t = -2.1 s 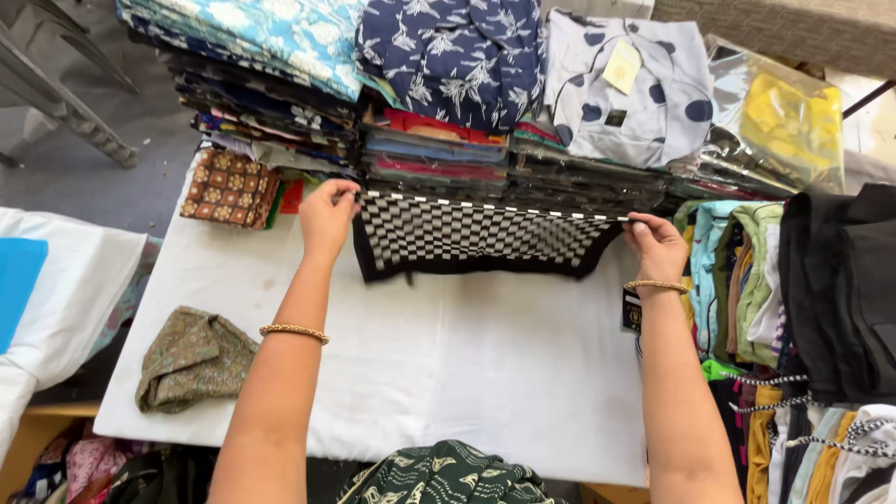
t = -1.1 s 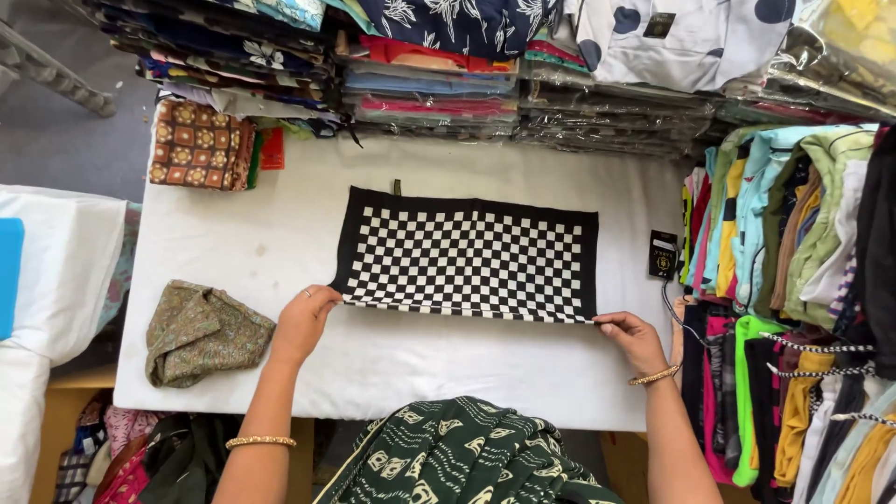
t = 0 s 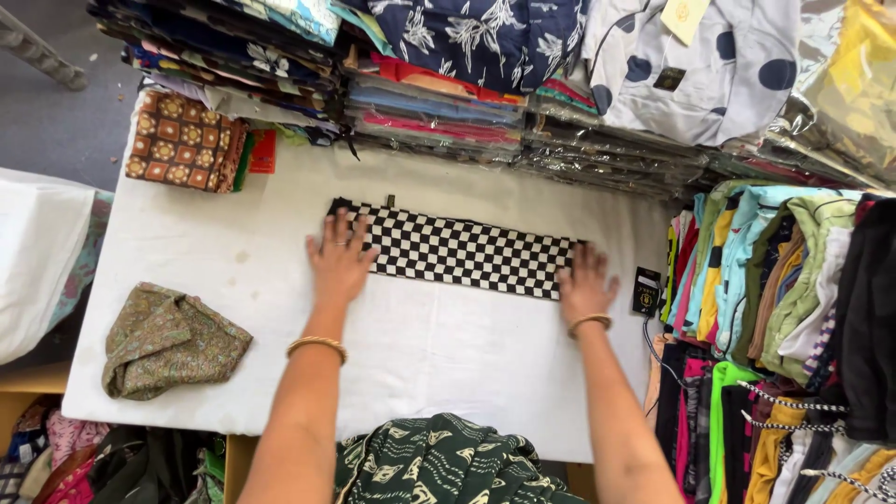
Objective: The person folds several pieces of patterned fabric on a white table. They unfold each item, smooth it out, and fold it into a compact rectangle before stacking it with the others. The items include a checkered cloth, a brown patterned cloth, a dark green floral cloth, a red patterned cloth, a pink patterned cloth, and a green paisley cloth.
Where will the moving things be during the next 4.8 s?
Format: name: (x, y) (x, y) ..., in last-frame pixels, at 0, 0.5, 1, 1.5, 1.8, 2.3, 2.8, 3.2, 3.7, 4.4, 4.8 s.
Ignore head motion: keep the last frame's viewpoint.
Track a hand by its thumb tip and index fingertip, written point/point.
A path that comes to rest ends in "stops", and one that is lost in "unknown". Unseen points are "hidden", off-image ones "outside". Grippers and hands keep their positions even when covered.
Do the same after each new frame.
black and white checkered cloth: (459, 252) (462, 250) (469, 251) (469, 246) (432, 246) (398, 238) (397, 237) (420, 253) (379, 248) (363, 244) (255, 209)
left hand: (378, 251)/(366, 216) (339, 254)/(343, 248) (340, 201)/(337, 198) (353, 248)/(355, 215) (349, 246)/(345, 219) (344, 246)/(340, 212) (346, 242)/(339, 204) (367, 273)/(375, 242) (363, 267)/(364, 228) (389, 251)/(379, 241) (249, 202)/(258, 197)
right hand: (562, 271)/(578, 244) (582, 291)/(583, 284) (607, 242)/(605, 240) (585, 281)/(606, 260) (516, 240)/(517, 229) (364, 245)/(358, 221) (464, 249)/(487, 244) (488, 252)/(497, 251) (390, 252)/(394, 251) (375, 271)/(381, 257) (368, 313)/(373, 276)

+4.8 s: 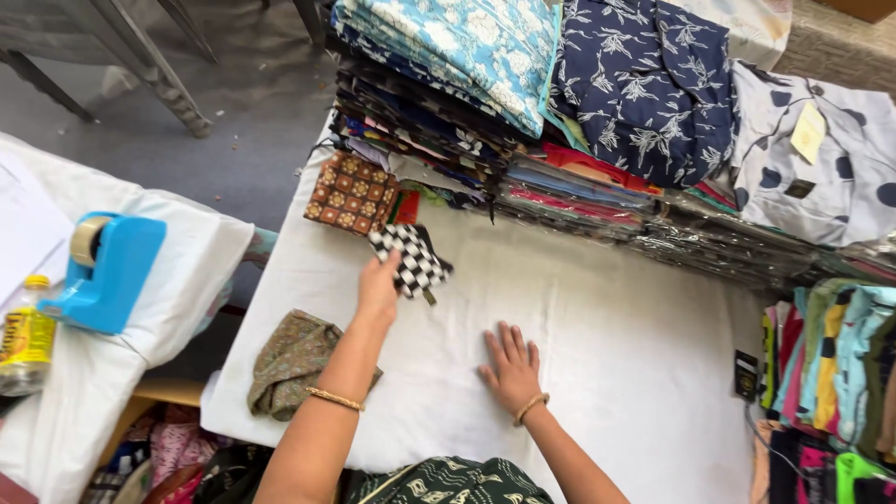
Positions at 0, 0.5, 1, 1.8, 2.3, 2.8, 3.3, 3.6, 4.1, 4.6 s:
black and white checkered cloth: (412, 259) (362, 192) (365, 191) (369, 180) (368, 189) stops
brown patterned cloth with pink border: (297, 364) (297, 364) (297, 364) (297, 364) (335, 372) (546, 364) (621, 415) (610, 397) (620, 316) (619, 358)
left hand: (395, 252)/(400, 248) (346, 204)/(345, 194) (351, 211)/(325, 202) (394, 181)/(378, 159) (334, 351)/(318, 336) (536, 384)/(522, 371) (616, 436)/(615, 384) (552, 352)/(552, 345) (524, 357)/(519, 326) (501, 331)/(505, 329)
right hand: (482, 368)/(490, 333) (488, 367)/(493, 334) (489, 366)/(494, 332) (493, 361)/(498, 327) (490, 369)/(495, 336) (564, 370)/(561, 363) (666, 420)/(650, 404) (750, 397)/(735, 388) (653, 381)/(653, 367) (708, 402)/(700, 398)

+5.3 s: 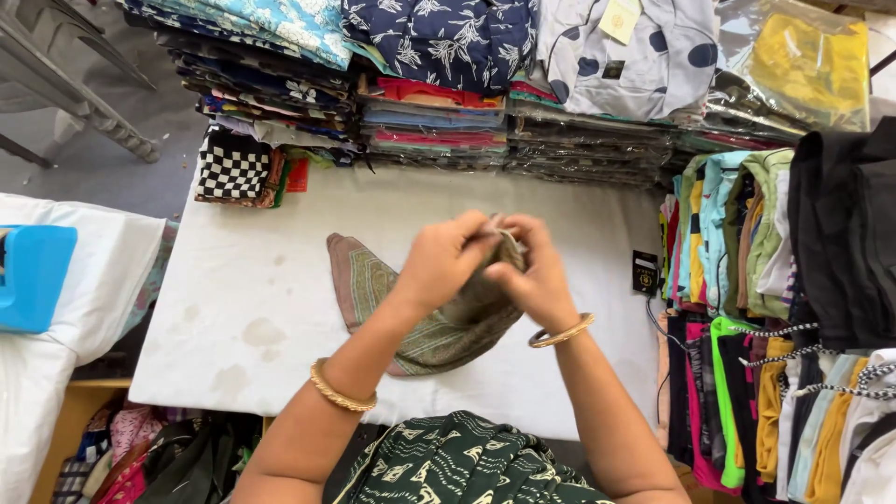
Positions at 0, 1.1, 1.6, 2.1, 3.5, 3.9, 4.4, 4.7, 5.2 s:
brown patterned cloth with pink border: (441, 319) (461, 241) (448, 303) (453, 331) (456, 332) (460, 323) (458, 179) (462, 235) (463, 265)
left hand: (500, 244)/(495, 233) (283, 280)/(289, 268) (308, 376)/(315, 373) (328, 353)/(334, 336) (356, 255)/(351, 240) (368, 225)/(365, 215) (261, 173)/(259, 160) (285, 281)/(290, 263) (321, 329)/(328, 322)
right hand: (492, 257)/(503, 226) (577, 327)/(579, 313) (567, 393)/(575, 375) (576, 408)/(574, 401) (576, 279)/(585, 263) (580, 265)/(589, 256) (679, 220)/(693, 223) (643, 320)/(648, 310) (610, 361)/(605, 351)

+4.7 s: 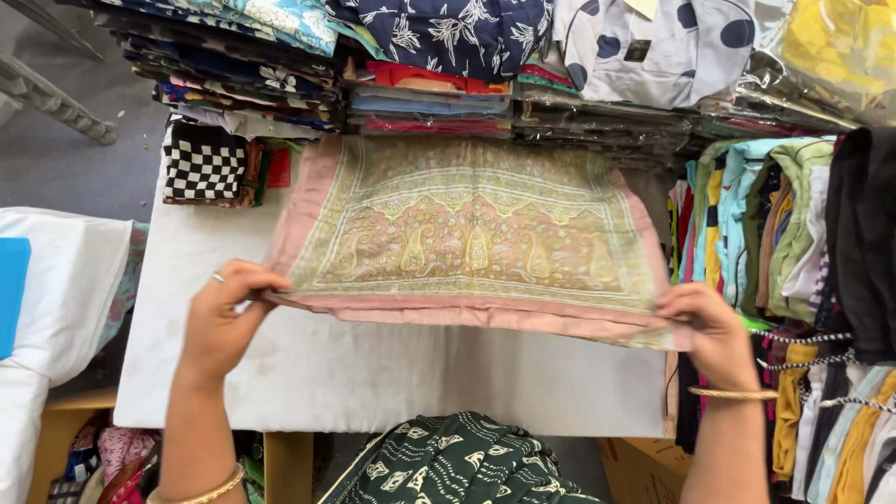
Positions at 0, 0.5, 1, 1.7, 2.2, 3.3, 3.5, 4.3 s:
brown patterned cloth with pink border: (469, 238) (464, 259) (457, 273) (459, 255) (459, 254) (459, 273) stops
left hand: (275, 297)/(279, 279) (316, 336)/(323, 328) (322, 293)/(333, 285) (355, 217)/(341, 186) (379, 269)/(366, 239) (325, 257)/(328, 256) (337, 231)/(337, 225) (365, 260)/(352, 232)
right hand: (662, 323)/(668, 314) (616, 354)/(611, 344) (600, 322)/(594, 312) (582, 239)/(599, 226) (559, 276)/(571, 252) (595, 276)/(597, 272) (592, 258)/(593, 250) (575, 269)/(601, 252)

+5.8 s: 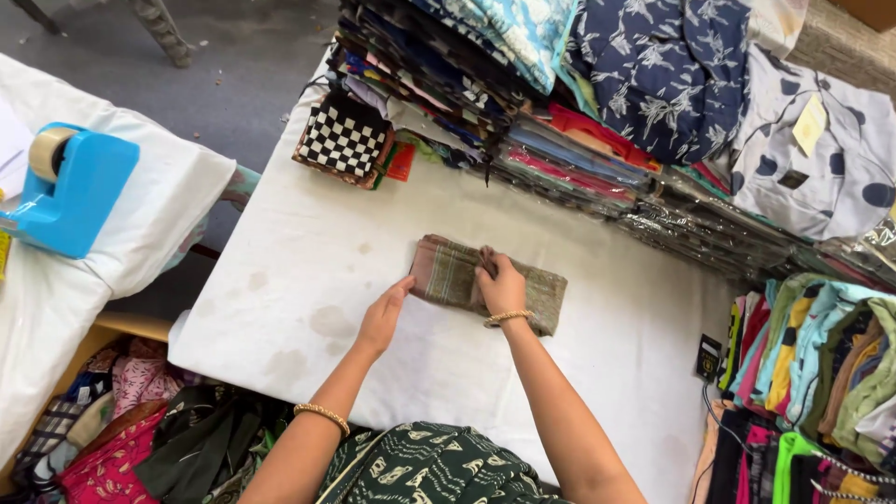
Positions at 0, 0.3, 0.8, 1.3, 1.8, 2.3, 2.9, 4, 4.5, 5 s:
brown patterned cloth with pink border: (483, 284) (474, 282) (482, 284) (471, 277) (449, 270) (462, 272) (412, 252) (319, 213) stops
dark green floral cloth: (217, 440) (217, 440) (217, 440) (217, 440) (217, 440) (217, 440) (217, 440) (217, 440) (217, 440) (210, 417)
left hand: (399, 290)/(408, 279) (392, 281)/(404, 269) (464, 296)/(471, 265) (452, 276)/(457, 250) (433, 266)/(433, 240) (448, 274)/(442, 243) (391, 256)/(386, 241) (359, 218)/(332, 188) unknown
right hand: (477, 269)/(488, 260) (485, 265)/(483, 256) (542, 295)/(547, 295) (507, 271)/(521, 272) (515, 271)/(510, 263) (501, 303)/(516, 278) (483, 329)/(494, 302) (483, 334)/(493, 306) (487, 334)/(498, 306) (478, 343)/(489, 313)

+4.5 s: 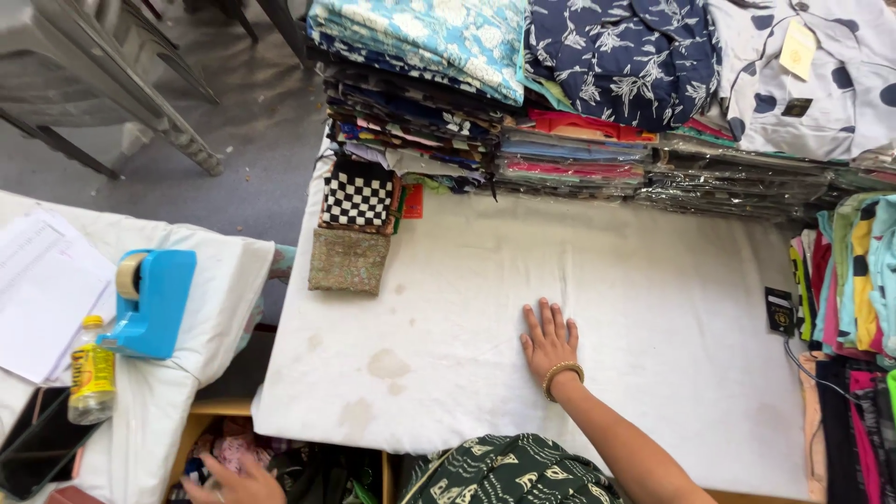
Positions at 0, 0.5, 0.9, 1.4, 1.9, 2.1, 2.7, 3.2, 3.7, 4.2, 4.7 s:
dark green floral cloth: (311, 473) (290, 468) (456, 282) (635, 276) (636, 278) (663, 279) (782, 285) (806, 246) (629, 303) (621, 312) (577, 312)
right hand: (524, 335)/(528, 306) (516, 346)/(521, 314) (515, 361)/(516, 313) (715, 325)/(709, 321) (731, 307)/(728, 299) (811, 292)/(799, 281) outside outside (768, 417)/(757, 401) (638, 372)/(633, 348) (727, 368)/(717, 357)

